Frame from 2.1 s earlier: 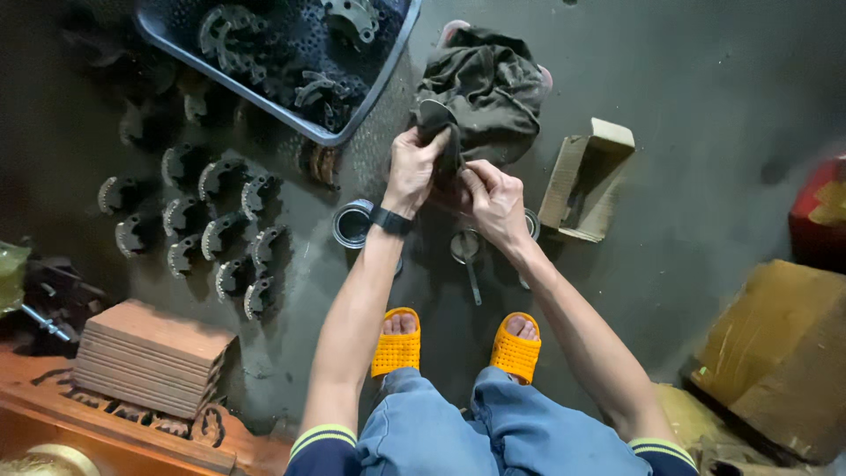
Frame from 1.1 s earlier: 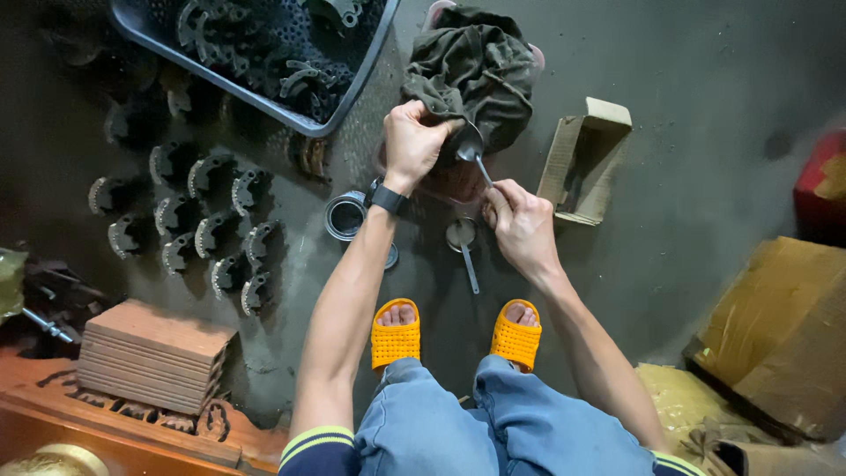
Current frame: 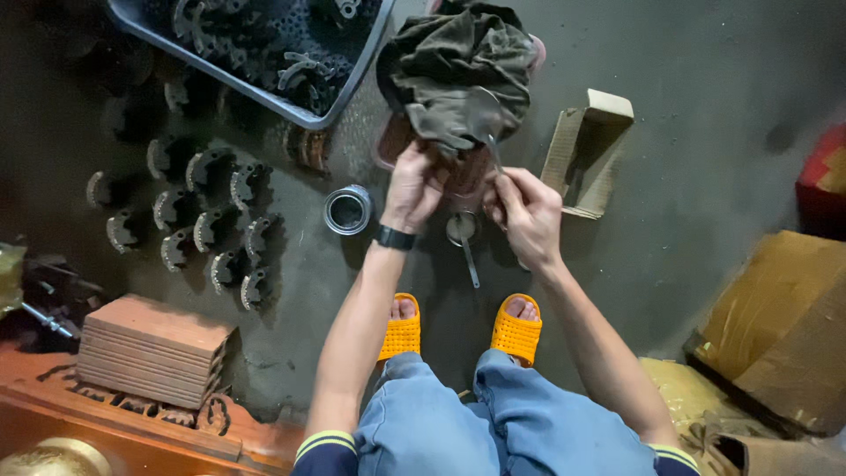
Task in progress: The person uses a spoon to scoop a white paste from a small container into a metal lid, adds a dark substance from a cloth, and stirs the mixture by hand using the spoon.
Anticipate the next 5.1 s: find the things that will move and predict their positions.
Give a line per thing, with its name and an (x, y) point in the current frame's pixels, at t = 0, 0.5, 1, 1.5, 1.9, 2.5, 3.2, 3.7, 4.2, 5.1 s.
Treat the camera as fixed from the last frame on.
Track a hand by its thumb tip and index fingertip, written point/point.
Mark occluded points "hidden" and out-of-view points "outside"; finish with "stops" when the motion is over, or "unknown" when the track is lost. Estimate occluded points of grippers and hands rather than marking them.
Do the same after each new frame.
metal spoon: (494, 151) (484, 128) (469, 158) (489, 158) (505, 147) (541, 123) (466, 148) (479, 148) (513, 146) (515, 157)
dark olive cloth: (456, 77) (458, 78) (460, 81) (457, 76) (464, 73) (440, 89) (465, 77) (466, 75) (444, 89) (455, 82)
left hand: (446, 144)/(434, 140) (442, 147)/(435, 132) (441, 140)/(446, 131) (428, 147)/(437, 145) (444, 139)/(447, 142) (379, 119)/(381, 99) (447, 114)/(452, 106) (434, 112)/(432, 118) (411, 118)/(425, 112) (437, 151)/(443, 144)
right hand: (500, 175)/(486, 179) (487, 153)/(473, 155) (471, 166)/(462, 173) (520, 183)/(515, 185) (504, 160)/(503, 156) (554, 151)/(551, 143) (472, 157)/(464, 169) (491, 167)/(489, 182) (521, 164)/(508, 170) (539, 182)/(537, 181)

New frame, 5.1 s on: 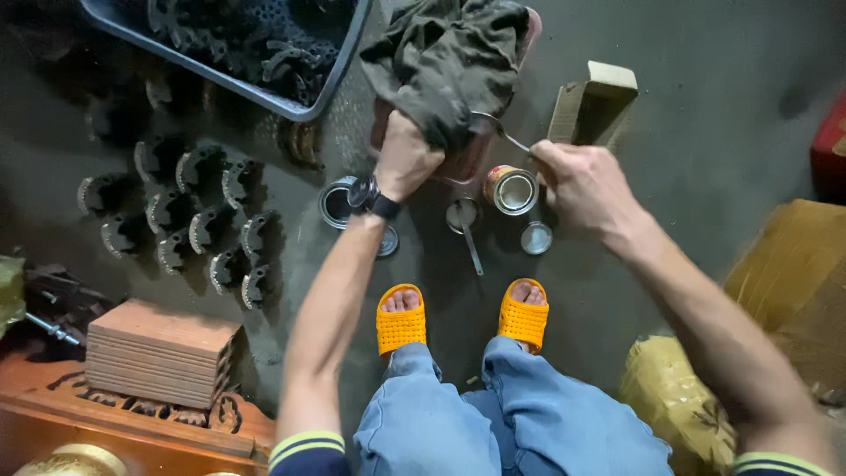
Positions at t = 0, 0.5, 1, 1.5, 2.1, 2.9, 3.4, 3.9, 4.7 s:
metal spoon: (513, 140) (492, 128) (468, 139) (498, 137) (600, 179) (391, 270) (411, 281) (399, 277) (383, 288)
dark olive cloth: (447, 63) (454, 62) (451, 71) (445, 79) (473, 110) (439, 108) stops
orange-labelled tin can: (510, 189) (510, 189) (510, 189) (510, 189) (510, 189) (510, 189) (510, 189) (510, 189) (626, 160)
round can lid with red and white label: (535, 239) (535, 239) (535, 239) (535, 239) (535, 239) (535, 239) (543, 213) (520, 191) (601, 147)
left hand: (431, 138)/(437, 130) (434, 130)/(436, 136) (454, 114)/(454, 107) (432, 131)/(437, 125) (433, 120)/(422, 123) (419, 263)/(426, 270) (437, 272)/(443, 278) (424, 269)/(432, 278) (409, 276)/(411, 276)
right hand: (539, 165)/(537, 164) (527, 150)/(521, 147) (473, 147)/(465, 159) (513, 156)/(514, 166) (601, 206)/(584, 208) (523, 263)/(548, 219) (530, 230)/(556, 222) (520, 192)/(533, 164) (610, 185)/(658, 133)

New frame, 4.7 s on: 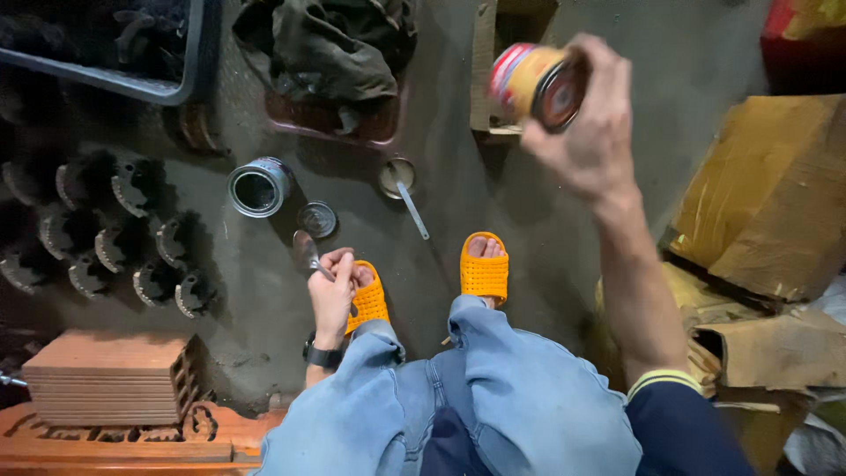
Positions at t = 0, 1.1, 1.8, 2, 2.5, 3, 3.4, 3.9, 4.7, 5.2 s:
metal spoon: (322, 271) (338, 215) (367, 168) (356, 170) (360, 176) (388, 254) (322, 295) (290, 296) (310, 268) (346, 230)
orange-labelled tin can: (538, 85) (518, 36) stops
round can lid with red and white label: (508, 74) (520, 35) stops
blue tin can of gray paste: (259, 188) (259, 188) (259, 188) (267, 169) (235, 256) (268, 270) (282, 269) (290, 277) (283, 272) (274, 259)
left hand: (348, 254)/(353, 253) (340, 210)/(356, 198) (292, 203)/(217, 173) (289, 197)/(235, 163) (279, 269)/(209, 239) (318, 288)/(250, 244) (328, 289)/(270, 239) (321, 285)/(284, 241) (305, 259)/(266, 241) (292, 246)/(251, 235)
right hand: (529, 117)/(567, 45) (367, 201)/(374, 194) (384, 177)/(375, 165) (378, 186)/(363, 177) (387, 195)/(374, 181) (415, 278)/(405, 261) (355, 334)/(342, 316) (318, 327)/(302, 313) (314, 269)/(312, 276) (361, 206)/(354, 213)

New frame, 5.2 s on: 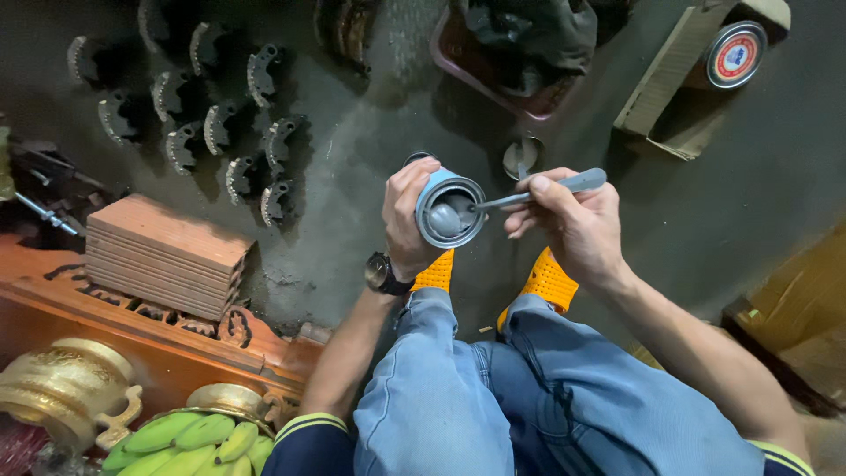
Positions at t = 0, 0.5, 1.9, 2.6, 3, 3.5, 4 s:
metal spoon: (505, 201) (541, 193) (635, 188) (647, 180) (554, 136) (403, 104) (425, 92)
blue tin can of gray paste: (449, 209) (442, 193) (405, 110) (406, 117) stops
left hand: (458, 200)/(428, 175) (468, 200)/(422, 158) (421, 139)/(387, 77) (612, 184)/(630, 179) (542, 153)/(550, 144) (411, 106)/(405, 100) (430, 102)/(421, 100)
right hand: (535, 183)/(520, 187) (590, 178)/(572, 180) (690, 181)/(670, 189) (655, 171)/(652, 184) (614, 161)/(605, 175) (561, 157)/(557, 173) (428, 81)/(417, 75)

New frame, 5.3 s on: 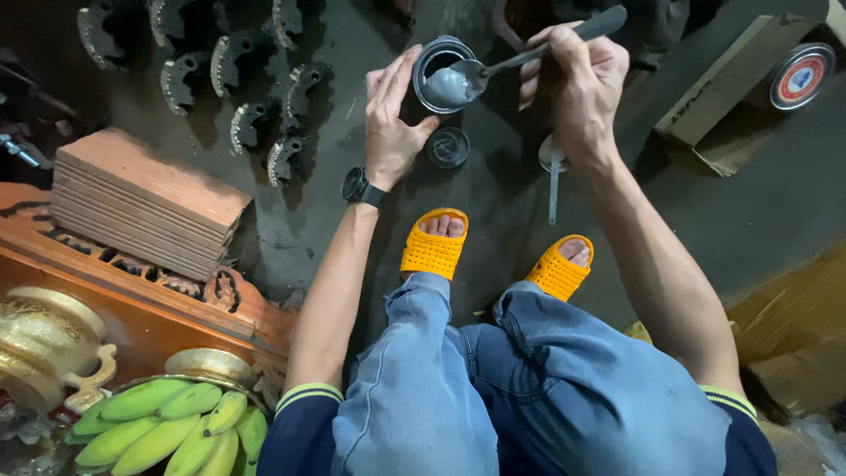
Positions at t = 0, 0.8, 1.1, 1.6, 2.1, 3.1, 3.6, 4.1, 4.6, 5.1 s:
metal spoon: (510, 63) (550, 69) (591, 91) (615, 100) (526, 68) (582, 105) (700, 198) (644, 181) (627, 172) (605, 162)
flat metal stirring strip: (553, 192) (553, 192) (553, 192) (553, 192) (553, 192) (553, 192) (553, 192) (558, 183) (595, 190) (616, 223)
left hand: (440, 111)/(413, 52) (355, 80)/(363, 49) (395, 68)/(412, 47) (420, 122)/(399, 44) (457, 120)/(430, 53) (449, 125)/(404, 43) (684, 192)/(715, 179) (654, 188)/(643, 190) (636, 181)/(626, 181) (613, 168)/(599, 172)
right hand: (558, 32)/(531, 48) (612, 39)/(577, 55) (658, 56)/(622, 76) (690, 69)/(651, 87) (580, 50)/(547, 57) (654, 90)/(613, 99) (718, 202)/(705, 204) (540, 216)/(569, 188) (605, 203)/(592, 196) (633, 257)/(622, 249)

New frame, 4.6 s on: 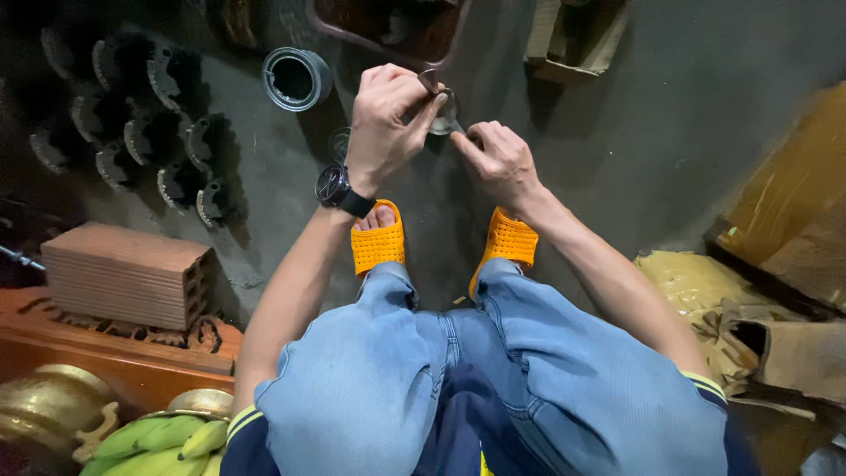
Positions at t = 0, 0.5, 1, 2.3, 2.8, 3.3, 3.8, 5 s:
metal spoon: (431, 91) (431, 96) (439, 98) (431, 102) (426, 102) (427, 105) (430, 103) (415, 108)
flat metal stirring strip: (459, 130) (466, 146) (457, 126) (449, 123) (446, 120) (448, 128) (451, 114) (457, 125)
left hand: (443, 97)/(437, 101) (442, 99)/(432, 107) (444, 104)/(433, 115) (434, 102)/(436, 103) (429, 102)/(434, 97) (429, 105)/(432, 103) (433, 111)/(436, 106) (419, 114)/(421, 108)
right hand: (471, 138)/(455, 136) (494, 171)/(479, 168) (490, 153)/(463, 129) (463, 147)/(454, 128) (460, 146)/(450, 125) (462, 150)/(453, 132) (465, 145)/(461, 130) (476, 161)/(465, 135)

